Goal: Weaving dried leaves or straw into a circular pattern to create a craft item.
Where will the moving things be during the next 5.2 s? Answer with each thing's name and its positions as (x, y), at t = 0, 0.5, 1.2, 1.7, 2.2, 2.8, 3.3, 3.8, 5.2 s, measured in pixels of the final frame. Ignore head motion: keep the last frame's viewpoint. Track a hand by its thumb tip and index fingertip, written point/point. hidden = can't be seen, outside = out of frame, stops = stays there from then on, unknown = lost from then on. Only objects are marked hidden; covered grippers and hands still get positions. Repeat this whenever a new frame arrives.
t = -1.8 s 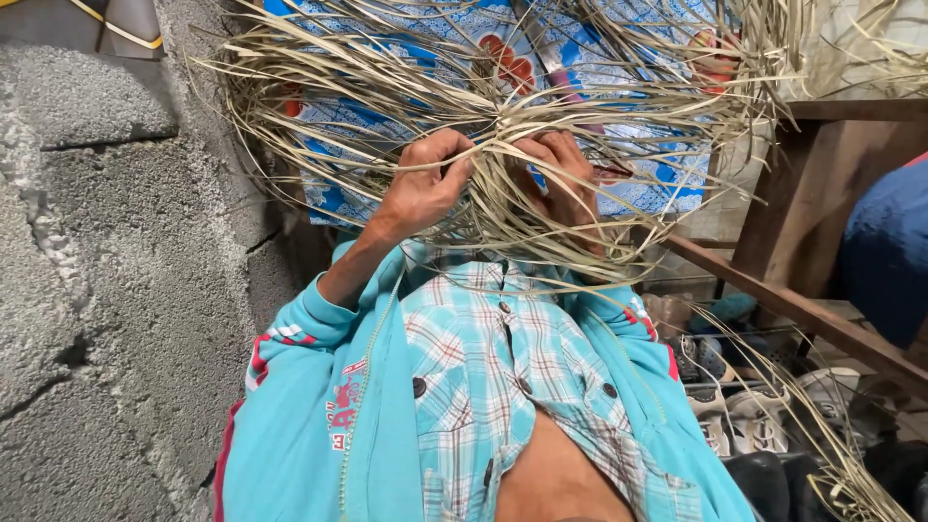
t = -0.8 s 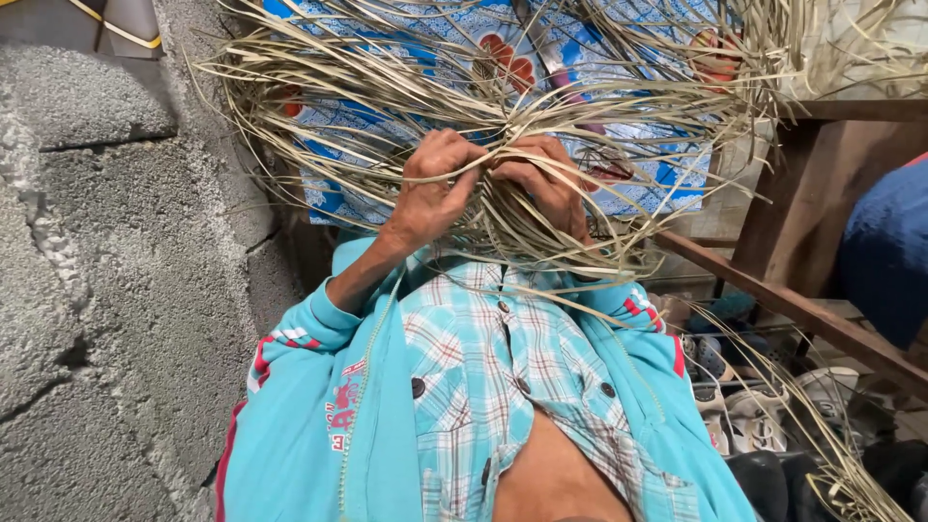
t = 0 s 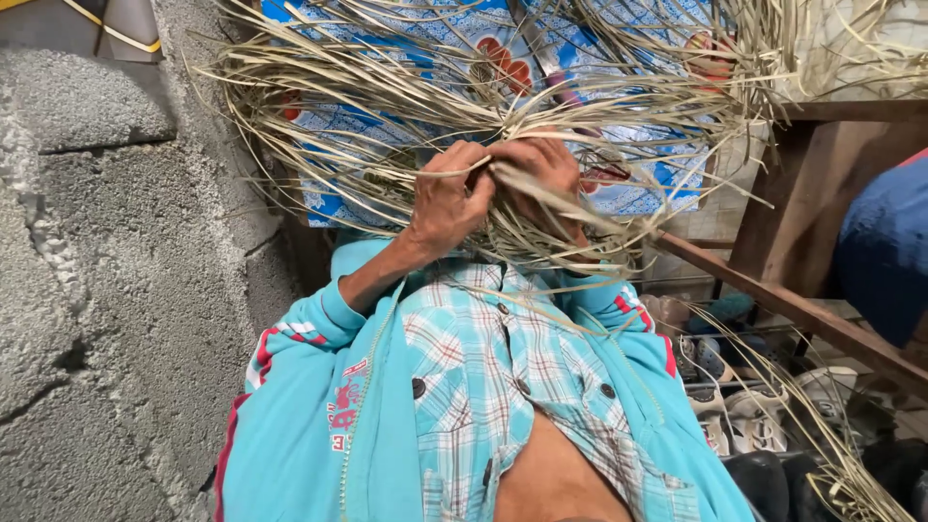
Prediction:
small circular straw weaving with long loose strands: (493, 149) (500, 148) (497, 147) (510, 150) (508, 151) (511, 151) (517, 151) (522, 152) (524, 158)
left hand: (485, 171)/(493, 167) (492, 158)/(498, 159) (492, 147)/(500, 148) (506, 159)/(516, 160) (513, 158)/(516, 161) (516, 162)/(521, 159) (529, 158)/(520, 168) (527, 154)/(520, 165) (480, 244)/(507, 185)
right hand: (493, 166)/(495, 145) (499, 157)/(501, 149) (510, 163)/(513, 152) (521, 150)/(526, 147) (583, 235)/(555, 234) (516, 173)/(514, 146) (529, 207)/(543, 199) (647, 268)/(623, 240) (545, 199)/(541, 210)

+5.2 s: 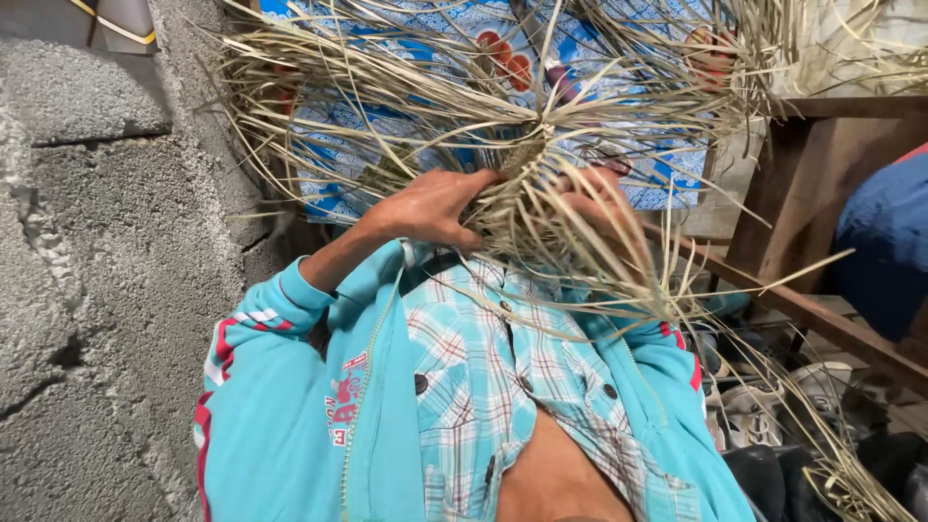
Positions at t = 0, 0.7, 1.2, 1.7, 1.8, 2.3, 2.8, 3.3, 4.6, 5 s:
small circular straw weaving with long loose strands: (519, 160) (532, 143) (515, 146) (495, 147) (496, 147) (490, 160) (490, 156) (491, 156) (500, 154) (512, 160)
left hand: (475, 245)/(502, 186) (331, 104)/(338, 91) (227, 45)/outside (486, 149)/(474, 154) (485, 151)/(484, 169) (475, 173)/(475, 183) (476, 170)/(482, 169) (479, 172)/(490, 173) (495, 162)/(503, 168) (510, 186)/(515, 178)
right hand: (540, 201)/(536, 212) (585, 171)/(571, 180) (564, 172)/(558, 176) (507, 203)/(500, 195) (502, 211)/(498, 211) (527, 173)/(528, 159) (513, 182)/(520, 165) (502, 178)/(493, 175) (510, 178)/(512, 168) (516, 157)/(519, 148)

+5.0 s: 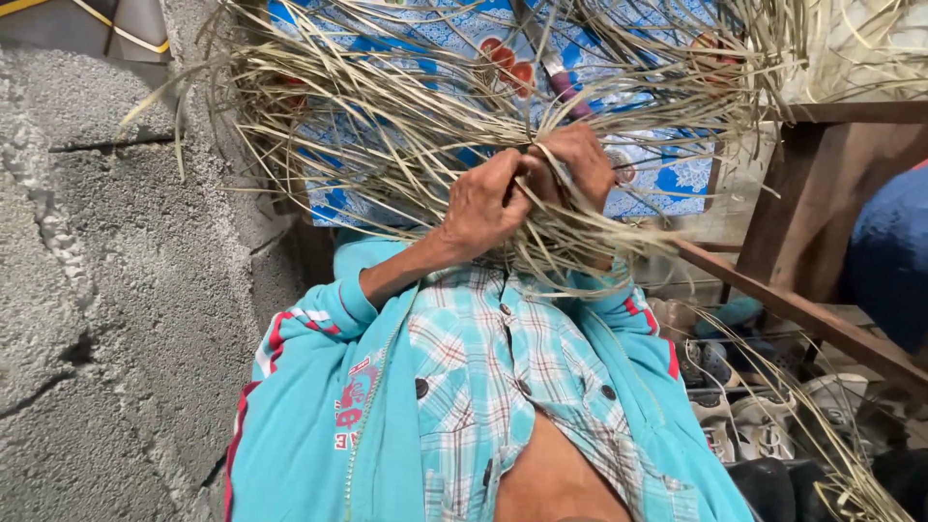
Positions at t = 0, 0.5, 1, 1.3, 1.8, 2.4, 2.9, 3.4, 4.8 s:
left hand: (517, 185)/(522, 178) (512, 160)/(520, 164) (516, 164)/(520, 171) (527, 172)/(526, 174) (524, 167)/(527, 173) (517, 174)/(520, 176) (520, 169)/(514, 180) (527, 161)/(527, 148) (521, 166)/(512, 163)
right hand: (522, 155)/(526, 147) (526, 184)/(534, 167) (527, 176)/(530, 169) (535, 158)/(535, 154) (543, 170)/(545, 169) (536, 213)/(516, 220) outside (528, 167)/(522, 148) (518, 179)/(521, 145)

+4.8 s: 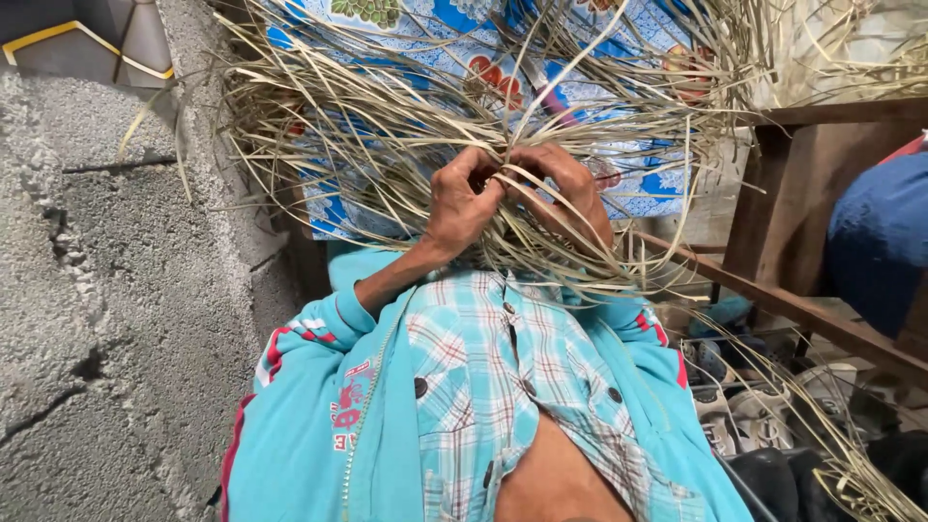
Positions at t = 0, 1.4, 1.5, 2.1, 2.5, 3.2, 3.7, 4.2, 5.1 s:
larger woven straw piece with loose strands: hidden hidden hidden hidden hidden (526, 14) (523, 9) (509, 13) (489, 22)
left hand: (508, 175)/(499, 172) (535, 200)/(519, 188) (520, 180)/(512, 186) (396, 123)/(392, 120) (414, 93)/(351, 54) (465, 9)/outside (466, 3)/outside (472, 53)/(470, 23) (477, 70)/(474, 44)
right hand: (505, 185)/(506, 153) (681, 254)/(674, 254) (687, 280)/(680, 277) (607, 197)/(606, 174) (564, 186)/(559, 188) (582, 297)/(581, 271) (684, 336)/(663, 337) (591, 24)/outside (502, 27)/(533, 34)

